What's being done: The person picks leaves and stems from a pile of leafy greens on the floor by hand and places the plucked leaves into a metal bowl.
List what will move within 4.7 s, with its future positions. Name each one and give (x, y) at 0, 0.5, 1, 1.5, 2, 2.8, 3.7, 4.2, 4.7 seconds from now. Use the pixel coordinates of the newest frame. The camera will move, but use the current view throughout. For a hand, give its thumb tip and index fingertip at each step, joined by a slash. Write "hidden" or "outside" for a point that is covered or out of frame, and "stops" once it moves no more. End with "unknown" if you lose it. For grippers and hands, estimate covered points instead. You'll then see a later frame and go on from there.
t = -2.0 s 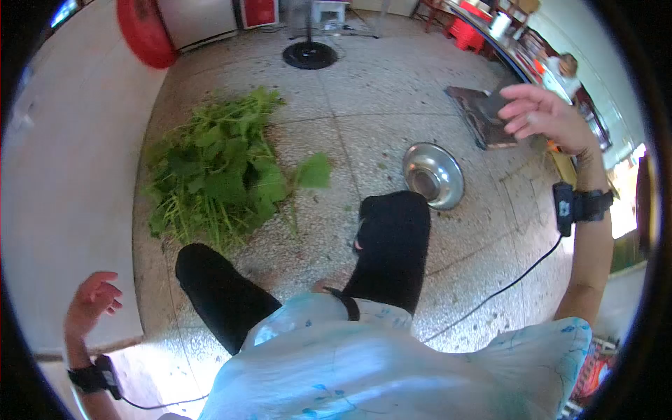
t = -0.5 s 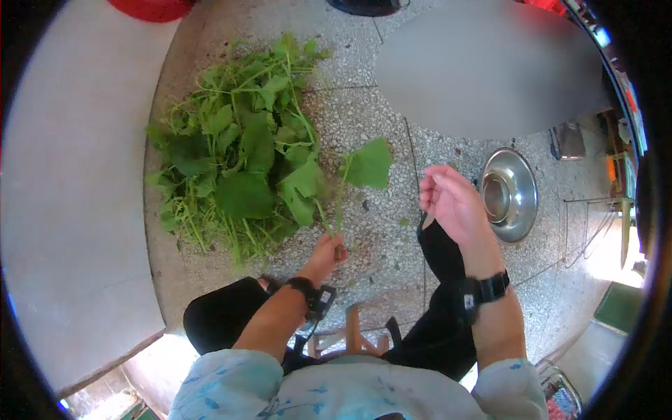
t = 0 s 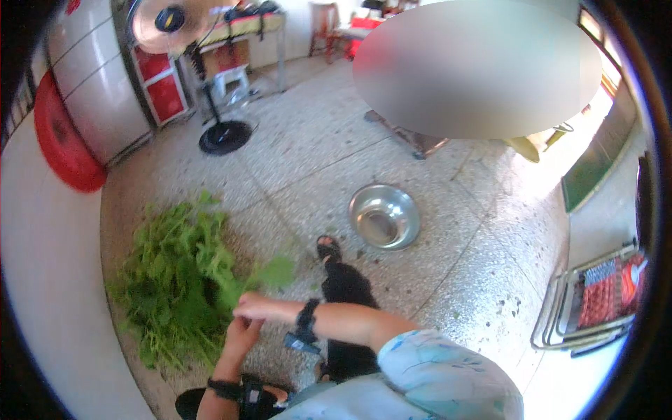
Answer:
large green leaf with long stalk: (268, 275) (268, 329) (245, 315) (240, 314) (241, 318) (190, 242) (252, 368) (255, 376) (230, 375)
green vine shoot with small leaves: (218, 257) (236, 267) (224, 264) (233, 263) (236, 273) (244, 246) (252, 303) (235, 219) (188, 265)
left hand: (259, 320)/(254, 319) (181, 390)/(179, 377) (202, 373)/(206, 366) (225, 386)/(232, 384) (248, 402)/(253, 399) (100, 290)/(104, 264) (254, 326)/(249, 314) (236, 342)/(228, 341) (217, 337)/(208, 336)
right hand: (236, 316)/(243, 316) (243, 299)/(244, 307) (247, 305)/(247, 311) (245, 293)/(244, 299) (240, 295)/(240, 302) (192, 193)/(193, 210) (236, 285)/(236, 294) (214, 200)/(210, 214) (194, 311)/(207, 315)

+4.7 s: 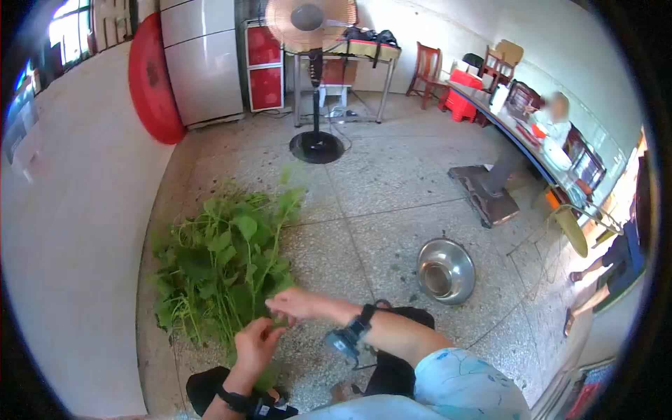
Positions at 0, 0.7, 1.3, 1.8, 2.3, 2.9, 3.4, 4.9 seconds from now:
large green leaf with long stalk: (267, 370) (297, 299) (282, 285) (279, 278) (292, 276) (268, 279) (224, 299) (269, 278)
left hand: (284, 333)/(274, 329) (302, 310)/(297, 300) (243, 276)/(247, 278) (177, 281)/(185, 278) (155, 292)/(161, 290) (145, 302)/(151, 298) (174, 287)/(171, 283) (184, 281)/(186, 277)
right hand: (268, 301)/(276, 309) (305, 298)/(305, 301) (303, 279)/(300, 280) (364, 253)/(359, 255) (399, 244)/(396, 244) (422, 242)/(417, 239) (379, 243)/(375, 245) (377, 246)/(371, 245)

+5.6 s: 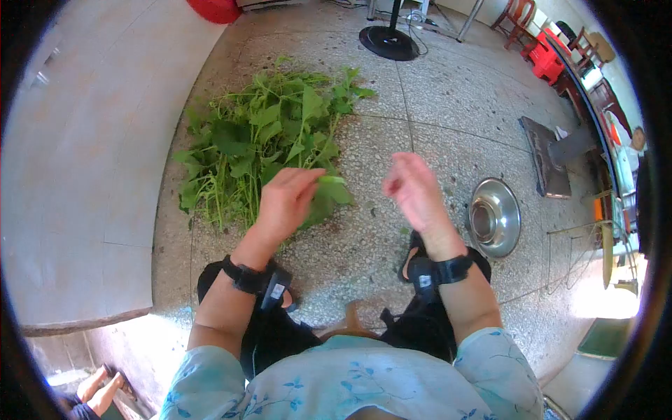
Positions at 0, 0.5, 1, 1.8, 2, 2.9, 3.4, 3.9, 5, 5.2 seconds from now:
large green leaf with long stalk: (332, 187) (338, 208) (326, 195) (278, 201) (239, 207) (336, 194) (357, 217) (350, 216) (363, 215) (365, 225)
left hand: (309, 183)/(315, 169) (335, 194)/(342, 182) (251, 148)/(252, 139) (160, 172)/(163, 167) (165, 169)/(165, 165) (305, 161)/(310, 148) (322, 188)/(328, 175) (339, 191)/(336, 188) (317, 166)/(311, 164) (324, 195)/(337, 179)
right hand: (402, 163)/(398, 162) (360, 184)/(355, 190) (387, 181)/(382, 188) (429, 187)/(430, 189) (418, 188)/(419, 191) (351, 190)/(348, 174) (357, 189)/(351, 187) (359, 183)/(353, 183) (353, 186)/(347, 188) (353, 189)/(348, 193)

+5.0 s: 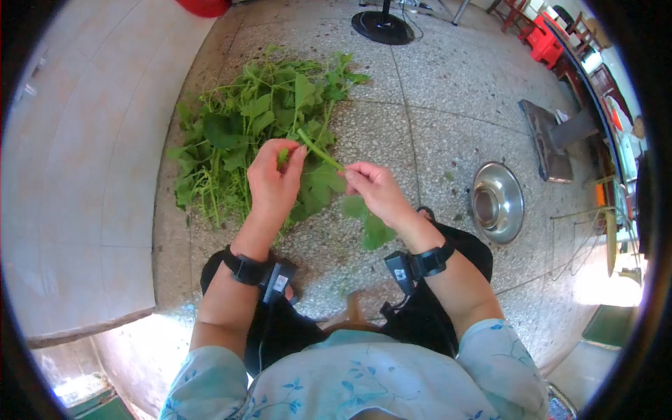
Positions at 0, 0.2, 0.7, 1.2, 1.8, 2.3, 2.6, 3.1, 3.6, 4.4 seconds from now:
large green leaf with long stalk: (359, 205) (362, 215) (347, 216) (374, 231) (355, 219) (357, 217) (322, 179) (342, 188) (337, 171) (337, 182)
left hand: (307, 155)/(301, 152) (317, 185)/(329, 167) (335, 174)/(335, 174) (323, 192)/(331, 179) (316, 160)/(316, 163) (349, 196)/(341, 197) (306, 156)/(303, 169) (326, 169)/(327, 178) (333, 178)/(330, 187) (338, 180)/(332, 178)
right hand: (347, 174)/(341, 177) (347, 177)/(342, 181) (343, 174)/(341, 172) (348, 185)/(349, 180) (349, 171)/(347, 176) (364, 156)/(359, 157) (373, 177)/(370, 169) (344, 183)/(345, 179) (344, 188)/(346, 184) (343, 189)/(348, 186)

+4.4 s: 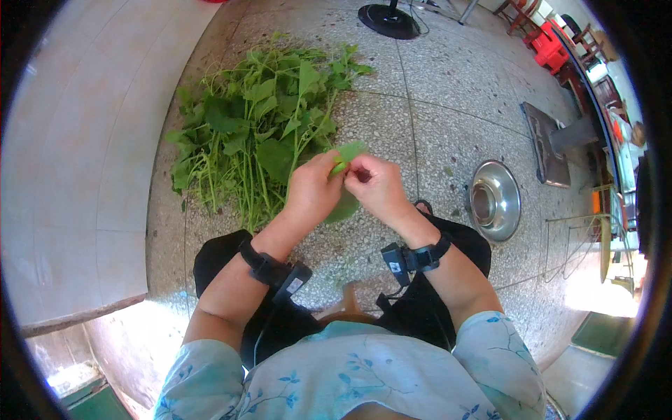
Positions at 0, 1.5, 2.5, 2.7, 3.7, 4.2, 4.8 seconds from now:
large green leaf with long stalk: (343, 168) (351, 156) (291, 139) (285, 144) (288, 145) (332, 156) (345, 199)
left hand: (345, 166)/(338, 164) (307, 145)/(313, 153) (254, 131)/(257, 137) (254, 127)/(257, 132) (274, 126)/(270, 126) (317, 148)/(312, 148) (335, 153)/(353, 155)
right hand: (349, 175)/(354, 173) (390, 151)/(391, 150) (402, 162)/(402, 164) (374, 211)/(373, 207) (365, 227)/(352, 199) (358, 198)/(368, 151) (341, 177)/(352, 157)

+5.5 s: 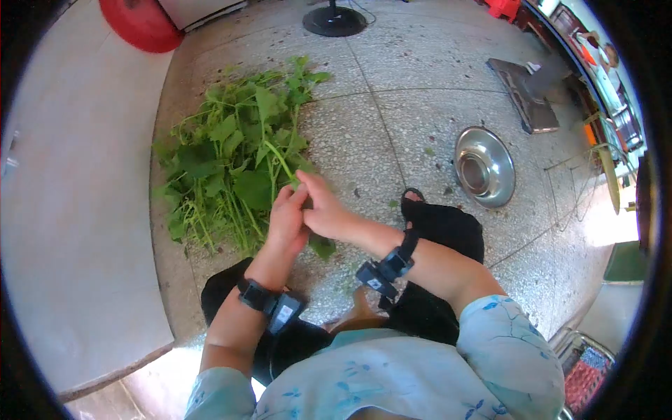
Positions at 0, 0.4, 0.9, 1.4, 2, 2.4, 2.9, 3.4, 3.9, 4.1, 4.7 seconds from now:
large green leaf with long stalk: (304, 215) (302, 205) (303, 209) (309, 216) (307, 215) (303, 208) (301, 196) (304, 213) (302, 193) (306, 189) (484, 136)
left hand: (301, 185)/(305, 183) (315, 202)/(307, 192) (313, 201)/(311, 195) (315, 195)/(316, 191) (314, 200)/(312, 198) (312, 205)/(312, 198) (308, 213)/(309, 202) (299, 190)/(304, 187) (286, 176)/(296, 169) (271, 168)/(301, 162) (279, 182)/(287, 178)
right hand: (303, 211)/(302, 172) (330, 183)/(314, 167) (330, 188)/(327, 183) (324, 173)/(317, 174) (357, 135)/(345, 134) (328, 188)/(332, 192) (329, 203)/(333, 205) (322, 192)/(328, 200) (287, 205)/(298, 166) (289, 197)/(296, 163) (497, 138)/(498, 131)

